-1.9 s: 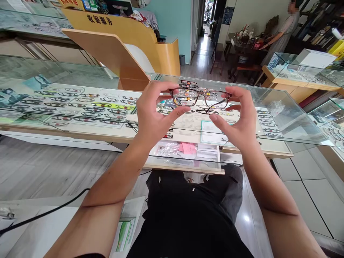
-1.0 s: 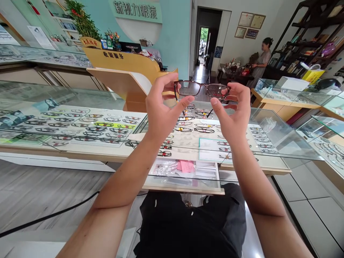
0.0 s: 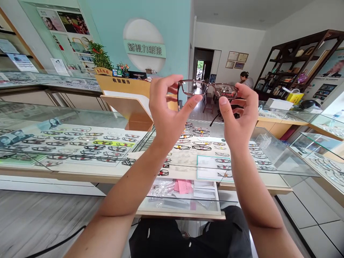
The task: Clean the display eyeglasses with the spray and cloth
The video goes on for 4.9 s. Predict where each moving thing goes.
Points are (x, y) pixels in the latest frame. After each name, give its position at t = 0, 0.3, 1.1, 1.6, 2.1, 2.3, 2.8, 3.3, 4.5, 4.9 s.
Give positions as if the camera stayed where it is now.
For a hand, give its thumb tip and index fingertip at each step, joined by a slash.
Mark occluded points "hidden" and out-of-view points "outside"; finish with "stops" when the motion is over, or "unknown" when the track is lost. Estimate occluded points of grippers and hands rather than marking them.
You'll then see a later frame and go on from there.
dark-framed eyeglasses: (209, 90) (208, 91) (207, 94) (207, 96) (199, 125) (196, 131) (194, 136) (195, 137) (196, 138) (195, 140)
left hand: (201, 101)/(183, 78) (205, 105)/(185, 76) (199, 105)/(184, 87) (199, 106)/(186, 88) (194, 130)/(184, 118) (191, 135)/(183, 125) (191, 139)/(183, 129) (193, 141)/(184, 130) (196, 142)/(188, 131) (198, 145)/(194, 133)
right hand: (222, 101)/(236, 82) (222, 105)/(233, 85) (217, 105)/(234, 86) (216, 106)/(233, 89) (206, 130)/(218, 119) (202, 137)/(211, 126) (209, 137)/(211, 133) (211, 136)/(208, 134) (210, 137)/(206, 137) (202, 141)/(201, 142)

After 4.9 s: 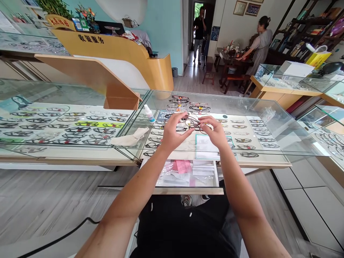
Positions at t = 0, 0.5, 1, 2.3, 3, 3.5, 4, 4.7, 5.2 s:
dark-framed eyeglasses: (191, 122) (194, 125) (196, 119) (200, 117) stops
thin round-framed eyeglasses: (200, 105) (200, 105) (200, 105) (205, 107) (205, 106) (208, 106) (194, 120) (192, 125) (190, 121)
left hand: (195, 129)/(188, 113) (193, 129)/(184, 108) (184, 120)/(184, 131) (199, 113)/(199, 113) (200, 112)/(200, 111) (206, 108)/(205, 108) (192, 116)/(190, 118) (193, 123)/(191, 125) (186, 118)/(184, 118)
right hand: (200, 124)/(198, 125) (198, 127)/(198, 129) (199, 122)/(198, 123) (191, 131)/(189, 133) (189, 133)/(187, 135) (190, 131)/(188, 132) (198, 123)/(197, 122) (195, 125)/(197, 128) (202, 124)/(204, 127)

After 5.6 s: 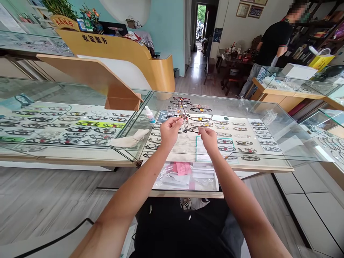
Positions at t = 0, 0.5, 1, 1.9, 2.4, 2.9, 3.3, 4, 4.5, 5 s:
thin round-framed eyeglasses: (186, 123) (189, 122) (194, 126) (187, 129) (191, 125) (192, 127) (198, 125) (200, 127) (197, 133) (191, 138)
small white spray bottle: (149, 115) (149, 115) (149, 115) (149, 115) (149, 115) (149, 115) (148, 114) (150, 113) (176, 129) (180, 130)
left hand: (184, 119)/(183, 121) (187, 124)/(187, 124) (190, 126)/(189, 127) (183, 117)/(181, 121) (191, 124)/(189, 126) (191, 124)/(189, 128) (148, 107)/(149, 121) (153, 117)/(150, 113) (171, 115)/(180, 133) (182, 122)/(183, 133)
right hand: (198, 127)/(200, 135) (192, 134)/(193, 120) (202, 128)/(207, 115) (189, 134)/(192, 133) (190, 131)/(191, 124) (192, 130)/(191, 127) (195, 129)/(193, 126) (198, 127)/(195, 127) (196, 131)/(191, 131) (190, 136)/(184, 138)

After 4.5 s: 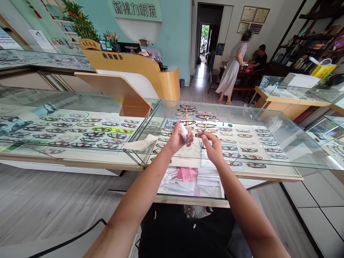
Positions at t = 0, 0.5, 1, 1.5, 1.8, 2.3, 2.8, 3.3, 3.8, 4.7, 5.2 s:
thin round-framed eyeglasses: (203, 138) (198, 141) (203, 138) (207, 137) (207, 137) (207, 137) (206, 139) (205, 139) (204, 140) (199, 145) (194, 148)
small white spray bottle: (184, 133) (188, 134) (192, 137) (191, 136) (167, 122) (158, 123) stops
beige cleaning cloth: (140, 143) (140, 143) (140, 143) (140, 143) (140, 143) (140, 143) (140, 144) (141, 138) (160, 139) (180, 150) (183, 145)
left hand: (180, 120)/(187, 137) (190, 127)/(190, 137) (195, 131)/(193, 141) (192, 129)/(192, 139) (170, 124)/(169, 123) (163, 128)/(160, 125) (158, 138)/(152, 134) (141, 137)/(141, 136) (155, 127)/(156, 126) (174, 137)/(174, 138) (181, 138)/(183, 139)
right hand: (203, 135)/(198, 136) (197, 139)/(192, 142) (204, 134)/(198, 136) (209, 132)/(202, 134) (209, 132)/(203, 134) (208, 133)/(202, 135) (208, 133)/(202, 135) (207, 135)/(201, 137) (206, 136)/(201, 138) (201, 141)/(196, 143) (196, 151)/(190, 154)

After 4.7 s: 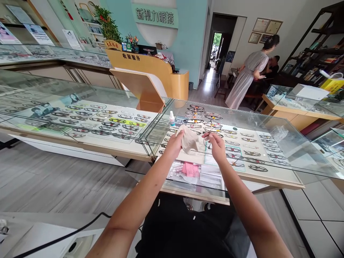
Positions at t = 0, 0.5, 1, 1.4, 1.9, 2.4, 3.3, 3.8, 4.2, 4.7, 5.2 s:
thin round-framed eyeglasses: (207, 138) (203, 140) (203, 141) (203, 141) (202, 144) (204, 146) (205, 130) (204, 131) (205, 131) stops
beige cleaning cloth: (191, 140) (196, 135) (202, 135) (200, 135) (207, 134) (212, 135) (214, 114) stops
left hand: (185, 129)/(185, 131) (192, 131)/(193, 132) (194, 128)/(199, 132) (192, 130)/(197, 129) (202, 132)/(196, 131) (207, 136)/(203, 138) (208, 115)/(205, 120) (207, 120)/(205, 124) (208, 127)/(207, 122) stops
right hand: (210, 135)/(204, 137) (205, 142)/(199, 145) (205, 141)/(199, 146) (205, 141)/(199, 146) (203, 142)/(197, 146) (206, 143)/(199, 147) (206, 127)/(202, 130) (205, 131)/(201, 134) (207, 129)/(203, 133) stops

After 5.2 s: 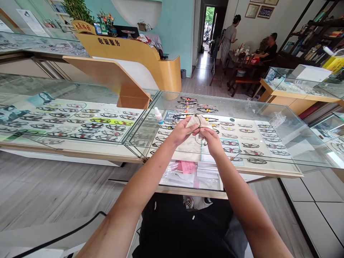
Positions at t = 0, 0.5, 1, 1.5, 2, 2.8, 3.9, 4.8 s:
thin round-framed eyeglasses: (199, 131) (201, 129) (200, 130) (199, 131) (198, 133) (201, 131) (213, 127) (209, 130)
beige cleaning cloth: (198, 123) (198, 122) (198, 123) (196, 123) (195, 124) (198, 125) (201, 128) (204, 133)
left hand: (200, 126)/(199, 123) (200, 124)/(200, 122) (197, 121)/(198, 123) (196, 119)/(197, 124) (196, 118)/(197, 125) (202, 127)/(201, 124) (198, 119)/(202, 122) (205, 125)/(208, 127)
right hand: (200, 129)/(194, 133) (202, 128)/(196, 133) (201, 128)/(196, 134) (199, 130)/(195, 136) (198, 131)/(195, 137) (201, 129)/(197, 136) (218, 122)/(211, 125) (211, 124)/(204, 124)

